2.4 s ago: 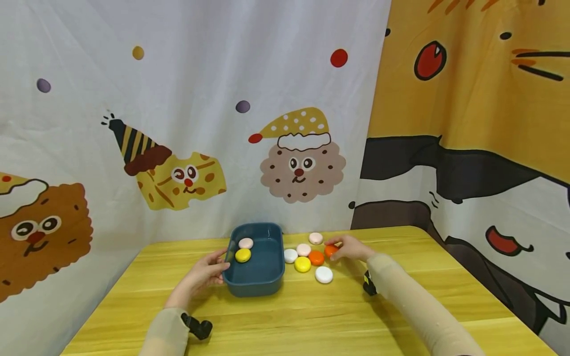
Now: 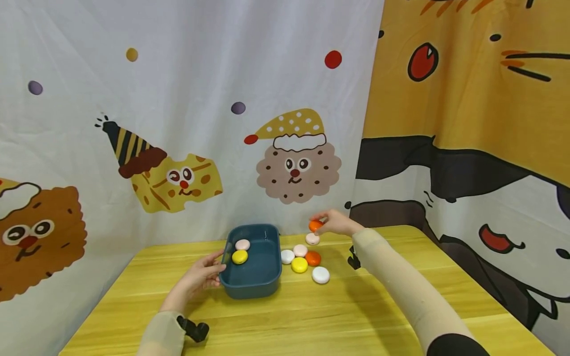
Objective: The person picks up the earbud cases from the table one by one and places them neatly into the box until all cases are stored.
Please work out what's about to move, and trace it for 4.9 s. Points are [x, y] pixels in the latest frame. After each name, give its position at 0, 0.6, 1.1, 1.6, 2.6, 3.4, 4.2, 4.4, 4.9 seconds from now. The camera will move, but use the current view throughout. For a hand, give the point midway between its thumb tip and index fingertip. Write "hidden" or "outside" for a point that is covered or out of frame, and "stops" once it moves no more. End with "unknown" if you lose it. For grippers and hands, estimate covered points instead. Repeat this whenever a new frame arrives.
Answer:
orange round earbud case: [315, 225] [306, 227] [296, 229] [282, 232] [261, 235] [254, 239] [251, 234] stops
right hand: [314, 228] [305, 230] [294, 232] [279, 235] [259, 236] [254, 241] [251, 236] stops

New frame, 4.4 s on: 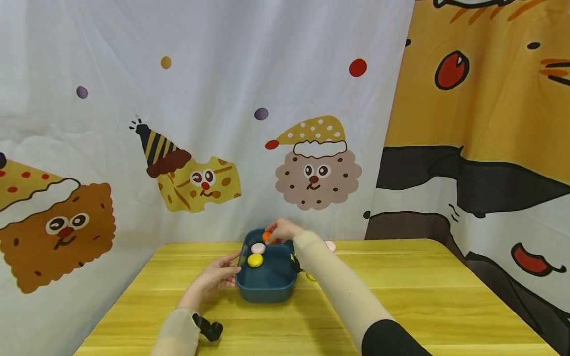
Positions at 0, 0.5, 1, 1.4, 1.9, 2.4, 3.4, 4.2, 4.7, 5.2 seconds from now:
orange round earbud case: [266, 237] [266, 240] [279, 251] stops
right hand: [266, 238] [266, 241] [266, 243] [265, 239] [274, 225] [305, 231] [341, 271] [338, 283] stops

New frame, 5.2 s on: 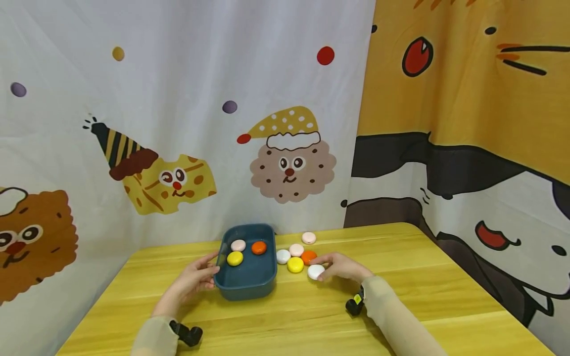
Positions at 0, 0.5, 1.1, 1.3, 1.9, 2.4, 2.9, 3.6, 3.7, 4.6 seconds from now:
white round earbud case: [316, 272] [316, 262] [321, 247] [320, 243] [319, 234] [319, 228] [311, 227] [294, 229] [290, 230] [270, 233]
right hand: [315, 273] [316, 264] [321, 248] [320, 243] [318, 234] [318, 228] [310, 227] [292, 229] [289, 229] [268, 233]

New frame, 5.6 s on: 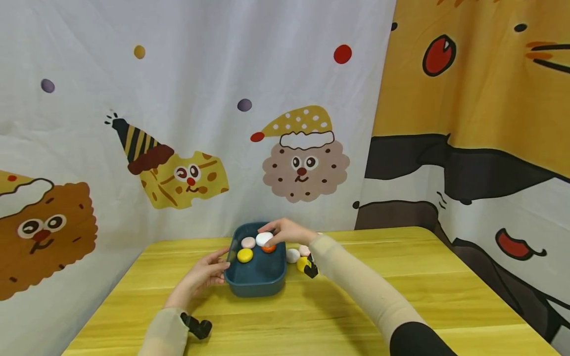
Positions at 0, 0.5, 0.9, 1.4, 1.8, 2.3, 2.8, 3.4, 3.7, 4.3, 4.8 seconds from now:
white round earbud case: [265, 239] [262, 240] [260, 244] [262, 256] stops
right hand: [261, 241] [259, 243] [258, 245] [256, 246] [258, 242] [269, 233] [293, 223] [312, 222] [316, 223] [322, 231] [318, 235]

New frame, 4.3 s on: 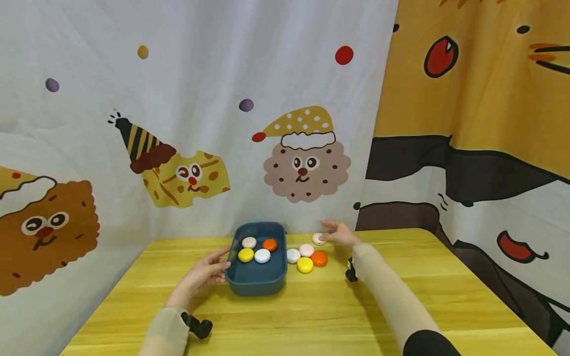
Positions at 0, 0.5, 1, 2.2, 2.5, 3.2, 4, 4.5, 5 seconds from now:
pale pink round earbud case: [319, 238] [319, 238] [319, 238] [320, 234] [320, 229] [315, 225] [317, 218] [317, 212] [308, 220]
right hand: [322, 231] [319, 236] [318, 240] [320, 237] [320, 231] [314, 227] [317, 219] [316, 213] [307, 222]

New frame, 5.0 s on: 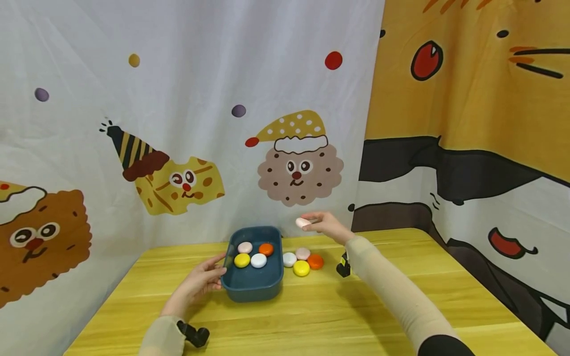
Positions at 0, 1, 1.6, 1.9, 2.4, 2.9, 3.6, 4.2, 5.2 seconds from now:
pale pink round earbud case: [303, 222] [280, 240] [275, 246] [274, 248] [273, 260] [269, 268] stops
right hand: [302, 224] [280, 241] [274, 248] [273, 250] [273, 250] [277, 244] [297, 245] [306, 258] [310, 263]

